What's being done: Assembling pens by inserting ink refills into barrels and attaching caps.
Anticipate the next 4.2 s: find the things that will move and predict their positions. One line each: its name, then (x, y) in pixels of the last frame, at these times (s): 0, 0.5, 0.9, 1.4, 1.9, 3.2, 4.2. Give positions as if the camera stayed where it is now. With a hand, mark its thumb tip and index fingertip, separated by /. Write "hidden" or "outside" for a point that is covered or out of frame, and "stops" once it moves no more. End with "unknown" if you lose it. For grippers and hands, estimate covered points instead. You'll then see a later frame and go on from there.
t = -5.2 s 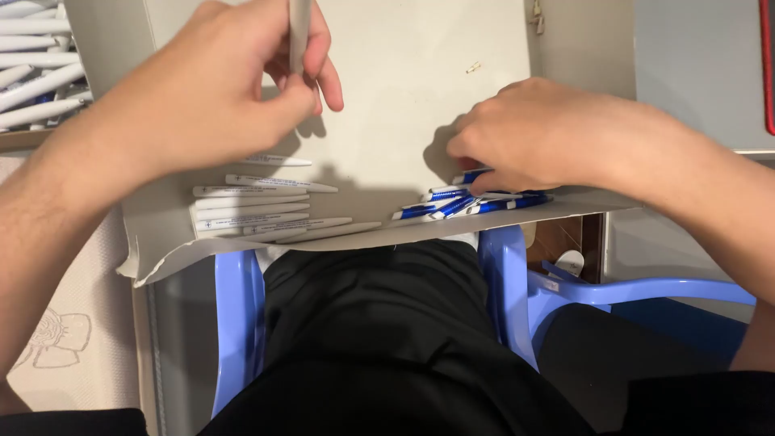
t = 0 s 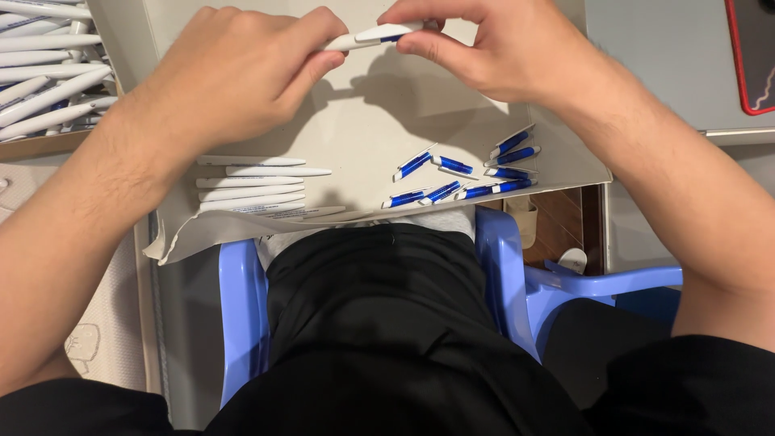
white pen barrel: (348, 42) (354, 34) (364, 40) (352, 45) (347, 34) (344, 44) (345, 46)
left hand: (330, 57)/(318, 50) (327, 59)/(350, 22) (312, 65)/(372, 23) (331, 64)/(358, 28) (333, 45)/(340, 43) (347, 60)/(355, 29) (349, 69)/(352, 30)
right hand: (401, 43)/(390, 24) (404, 17)/(403, 16) (402, 9)/(413, 51) (403, 14)/(405, 42) (400, 32)/(395, 16) (393, 45)/(390, 48) (407, 25)/(413, 59)

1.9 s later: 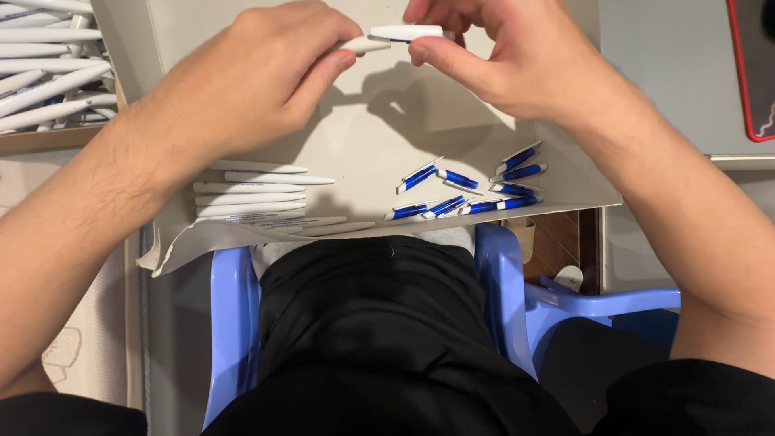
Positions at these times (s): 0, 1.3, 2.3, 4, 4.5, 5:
white pen barrel: (361, 45) (357, 54) (357, 56) (358, 40) (338, 46) (351, 37)
blue pen cap with white clip: (412, 34) (414, 44) (402, 47) (406, 34) (412, 37) (429, 22)
left hand: (346, 55)/(353, 53) (359, 71)/(370, 40) (360, 80)/(366, 41) (337, 64)/(349, 60) (339, 64)/(334, 39) (340, 57)/(334, 94)
right hand: (415, 46)/(411, 29) (407, 58)/(404, 61) (423, 39)/(426, 73) (427, 16)/(458, 91) (433, 10)/(451, 84) (447, 23)/(469, 47)

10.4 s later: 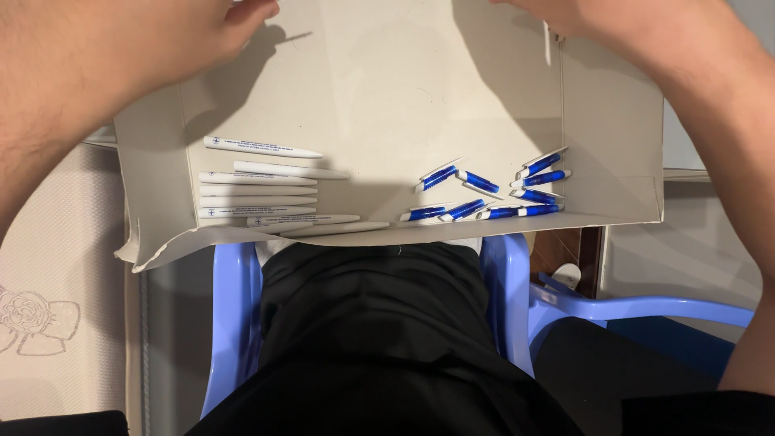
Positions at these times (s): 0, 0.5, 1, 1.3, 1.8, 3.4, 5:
white pen barrel: (260, 148) (260, 148) (260, 148) (260, 148) (260, 148) (260, 148) (388, 9)
thin white ink refill: hidden hidden (353, 34) (377, 52) (383, 51) (408, 28) hidden
small metal spring: hidden hidden (448, 13) (427, 44) (424, 45) hidden hidden

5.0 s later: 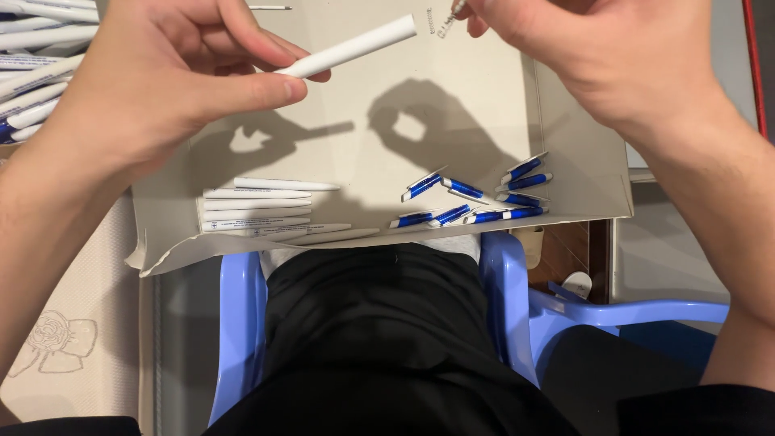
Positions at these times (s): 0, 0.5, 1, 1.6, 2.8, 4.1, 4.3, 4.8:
white pen barrel: (349, 50) (345, 51) (339, 53) (335, 56) (471, 140) (311, 48) (309, 50) (304, 51)
blue pen cap with white clip: (423, 185) (423, 185) (423, 185) (423, 185) (433, 178) (370, 91) stops
thin white ink refill: hidden hidden outside (401, 4) (508, 141) hidden hidden hidden
small white plastic pen insert: hidden hidden hidden hidden hidden (411, 50) (388, 65) (385, 68)
left hand: (303, 93)/(283, 75) (306, 101)/(288, 83) (320, 113)/(342, 69) (321, 109)/(334, 78) (421, 180)/(435, 159) (368, 100)/(331, 67) (373, 105)/(336, 65) (375, 101)/(333, 68)

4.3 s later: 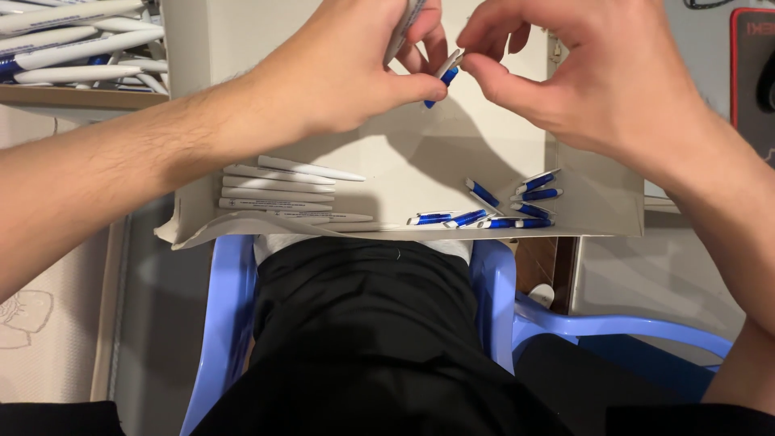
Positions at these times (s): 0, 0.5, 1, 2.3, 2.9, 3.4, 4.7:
white pen barrel: (402, 29) (399, 29) (400, 19) hidden (450, 50) (433, 65) (457, 69)
blue pen cap with white clip: (442, 84) (441, 80) (450, 77) (566, 12) (538, 52) (517, 68) (521, 72)
left hand: (431, 95)/(411, 49) (435, 92)/(409, 51) (444, 76)/(407, 32) unknown
right hand: (478, 55)/(475, 61) (470, 51)/(465, 62) (463, 56)/(461, 48) (551, 27)/(557, 9) (524, 53)/(517, 35) (515, 66)/(514, 20) (500, 85)/(503, 61)

